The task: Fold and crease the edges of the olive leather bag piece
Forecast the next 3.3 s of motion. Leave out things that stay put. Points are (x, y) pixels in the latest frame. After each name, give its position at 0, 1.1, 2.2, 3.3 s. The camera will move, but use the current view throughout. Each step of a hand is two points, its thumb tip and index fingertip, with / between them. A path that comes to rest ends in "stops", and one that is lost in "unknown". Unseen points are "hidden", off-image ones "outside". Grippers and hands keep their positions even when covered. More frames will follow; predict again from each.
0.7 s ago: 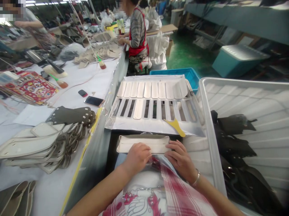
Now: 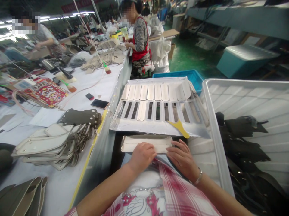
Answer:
left hand: (156, 154)/(156, 151) (155, 148)/(155, 148) (162, 150)/(160, 149) (159, 148)/(158, 148)
right hand: (169, 154)/(167, 155) (167, 150)/(176, 149) (170, 150)/(170, 151) (162, 148)/(162, 159)

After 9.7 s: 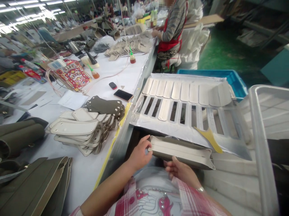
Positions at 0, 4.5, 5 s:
olive leather bag piece with cream lining: (181, 152) (159, 142) (159, 142)
left hand: (150, 152)/(153, 148) (137, 123)/(137, 117) (125, 109)/(124, 109)

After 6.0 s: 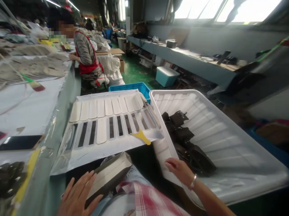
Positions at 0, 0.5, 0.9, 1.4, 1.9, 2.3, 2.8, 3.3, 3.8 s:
olive leather bag piece with cream lining: (107, 177) (105, 175) (105, 176) (102, 175) (105, 178) (105, 182) (106, 185) stops
yellow notched template tool: (141, 137) (139, 134) (139, 126) (148, 147) (140, 150) (136, 151) (135, 153) (134, 154) (136, 157)
left hand: (98, 194)/(96, 176) (96, 188)/(90, 168) (123, 175)/(115, 152) (127, 176)/(128, 155) (119, 161)/(122, 149) (118, 156)/(128, 150) (116, 155)/(127, 153) (119, 145)/(124, 157) (123, 149)/(127, 155)
right hand: (163, 162)/(162, 164) (141, 140)/(142, 138) (139, 132)/(140, 132) (145, 146)/(145, 149) (136, 142)/(140, 150) (130, 141)/(134, 145) (122, 143)/(130, 146) (120, 143)/(128, 146) (121, 146)/(128, 150)

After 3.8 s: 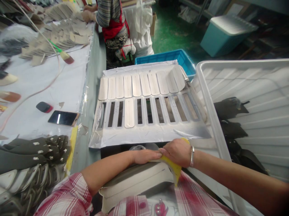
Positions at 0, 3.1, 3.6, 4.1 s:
yellow notched template tool: (175, 163) hidden hidden (208, 215)

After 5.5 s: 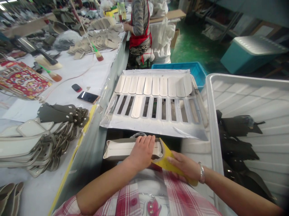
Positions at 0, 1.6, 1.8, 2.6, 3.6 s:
yellow notched template tool: (171, 161) (176, 135) (173, 133) (176, 134) (179, 137)
left hand: (152, 155)/(155, 136) (160, 161)/(158, 139) (159, 159)/(158, 139) (158, 157)/(158, 138) (159, 161)/(156, 139)
right hand: (166, 157)/(167, 161) (168, 132)/(165, 135) (166, 130)/(164, 133) (166, 133)/(164, 135) (165, 135)/(164, 137)

